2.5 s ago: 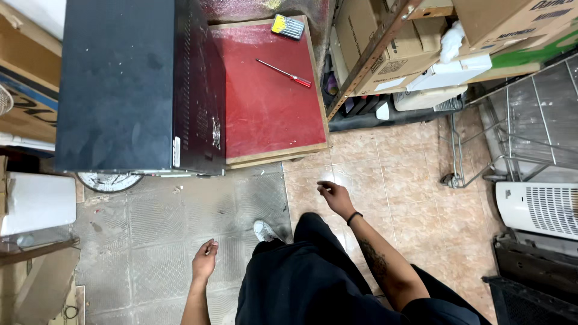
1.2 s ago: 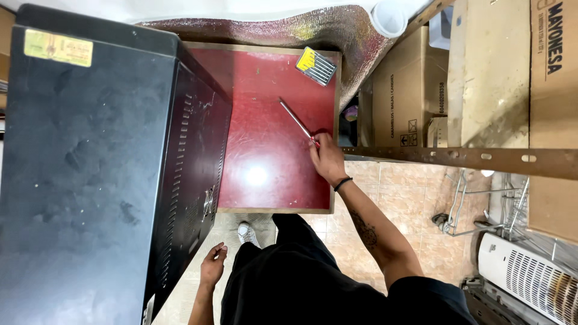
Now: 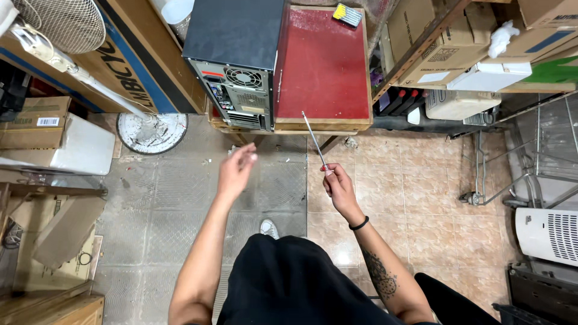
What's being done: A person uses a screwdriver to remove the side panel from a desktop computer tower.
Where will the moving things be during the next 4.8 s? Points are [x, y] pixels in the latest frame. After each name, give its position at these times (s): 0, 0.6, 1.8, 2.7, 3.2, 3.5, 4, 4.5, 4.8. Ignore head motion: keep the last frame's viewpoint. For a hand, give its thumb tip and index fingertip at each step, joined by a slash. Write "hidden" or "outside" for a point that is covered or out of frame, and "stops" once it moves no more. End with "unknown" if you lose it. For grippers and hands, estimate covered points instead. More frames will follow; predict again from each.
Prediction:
red-handled screwdriver: [318, 149] [306, 97] [305, 99] [330, 87] [331, 80] [330, 75] [329, 75] [328, 79] [337, 101]
black desktop computer tower: [237, 54] [235, 51] [242, 49] [245, 47] [253, 54] [251, 55] [246, 47] [236, 42] [238, 39]
left hand: [254, 157]/[253, 145] [179, 61]/[184, 45] [198, 51]/[185, 25] [164, 85]/[168, 74] [193, 113]/[200, 108] [202, 124]/[208, 117] [199, 126]/[201, 120] [187, 120]/[193, 123] [224, 140]/[218, 134]
right hand: [329, 171]/[322, 171] [310, 121]/[303, 123] [293, 112]/[293, 116] [306, 109]/[319, 116] [311, 108]/[325, 112] [312, 103]/[324, 107] [307, 99]/[321, 105] [310, 102]/[318, 108] [327, 125]/[326, 128]

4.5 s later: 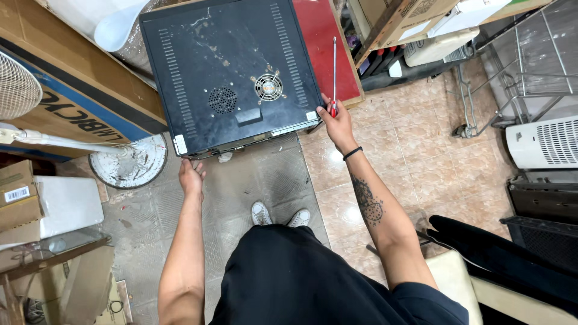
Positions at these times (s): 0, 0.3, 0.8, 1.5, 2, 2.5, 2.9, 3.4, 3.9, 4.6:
red-handled screwdriver: [334, 80] [349, 102] [314, 156] [308, 160] [308, 159] [309, 158] [312, 162] [308, 163] [308, 160] [309, 156]
left hand: [184, 157]/[188, 156] [233, 168]/[222, 161] [309, 147]/[308, 132] [309, 148]/[308, 129] [308, 149]/[307, 129] [308, 147]/[307, 128] [306, 143]/[308, 129] [303, 142]/[306, 129] [303, 141]/[305, 128] [304, 138]/[306, 126]
right hand: [316, 106]/[326, 111] [341, 127]/[339, 129] [316, 176]/[313, 172] [316, 180]/[305, 177] [316, 180]/[305, 177] [317, 179]/[307, 176] [318, 178]/[309, 174] [316, 181]/[303, 176] [313, 184]/[304, 180] [313, 181]/[310, 172]

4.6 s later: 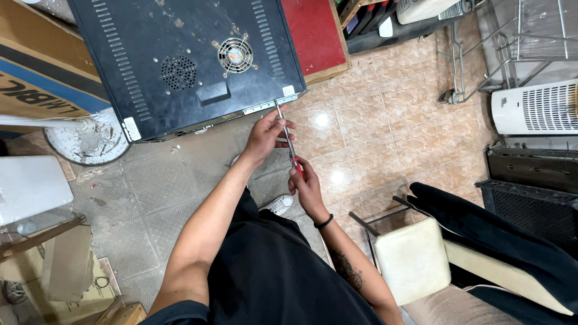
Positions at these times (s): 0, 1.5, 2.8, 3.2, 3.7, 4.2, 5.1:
left hand: [283, 122]/[285, 107] [282, 118]/[286, 105] [282, 115]/[284, 102] [281, 114]/[285, 100] [279, 105]/[282, 99] [279, 101]/[282, 100] [274, 101]/[280, 98]
right hand: [293, 170]/[290, 158] [296, 169]/[288, 161] [296, 165]/[293, 157] [295, 167]/[292, 158] [300, 161]/[302, 151] [303, 161]/[306, 151] [306, 161]/[304, 152]

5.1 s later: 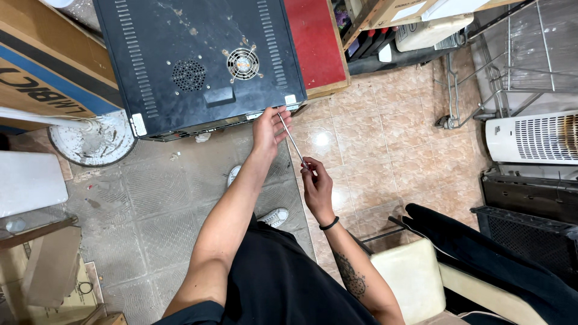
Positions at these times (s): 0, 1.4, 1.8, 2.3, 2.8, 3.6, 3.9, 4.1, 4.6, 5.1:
red-handled screwdriver: [296, 149] [294, 154] [293, 149] [295, 151] [293, 153] [298, 148] [303, 154] [324, 159] [363, 91] [395, 45]
left hand: [278, 109]/[285, 107] [283, 115]/[286, 107] [282, 113]/[286, 107] [281, 111]/[287, 105] [280, 110]/[287, 106] [279, 107]/[286, 106] [285, 111]/[295, 110] [295, 112]/[300, 108] [350, 117]/[353, 112] [367, 79]/[367, 77]
right hand: [306, 168]/[304, 159] [298, 172]/[297, 158] [298, 173]/[297, 157] [299, 175]/[299, 163] [299, 172]/[290, 166] [303, 170]/[310, 165] [312, 177]/[313, 173] [324, 176]/[321, 176] [350, 120]/[358, 113] [381, 68]/[386, 65]

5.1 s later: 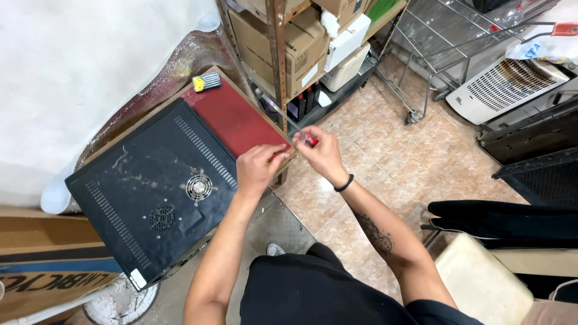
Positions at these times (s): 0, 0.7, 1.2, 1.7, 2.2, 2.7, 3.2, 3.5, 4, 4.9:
red-handled screwdriver: [289, 121] [293, 3] [294, 2] [305, 86] [265, 188] [213, 291] [205, 293] [207, 288] [202, 295] [201, 296]
left hand: [285, 153]/[284, 152] [287, 220]/[285, 216] [259, 246]/[257, 249] [249, 243]/[246, 242] [226, 272]/[224, 261] [204, 274]/[195, 257] [181, 271]/[184, 258] [182, 274]/[184, 261] [185, 266]/[188, 256] [186, 265]/[190, 253]
right hand: [290, 140]/[293, 136] [291, 7]/[290, 12] [293, 10]/outside [316, 106]/[310, 102] [278, 214]/[271, 205] [230, 304]/[219, 297] [217, 306]/[208, 293] [220, 304]/[211, 292] [209, 312]/[207, 304] [210, 312]/[204, 308]

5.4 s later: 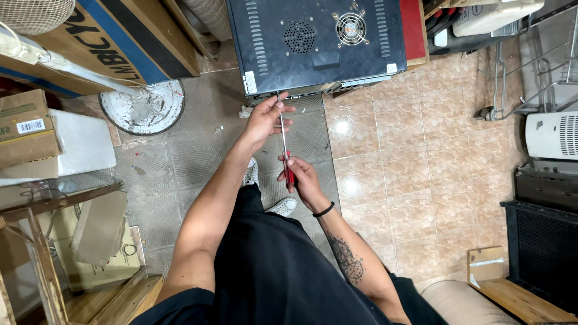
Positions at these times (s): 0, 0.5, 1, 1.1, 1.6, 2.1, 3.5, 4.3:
red-handled screwdriver: [284, 142] [288, 136] [291, 137] [291, 137] [294, 135] [290, 141] stops
right hand: [290, 160]/[279, 156] [287, 161]/[283, 156] [292, 163]/[295, 155] [290, 163]/[297, 156] [296, 161]/[300, 155] [293, 164]/[288, 159] stops

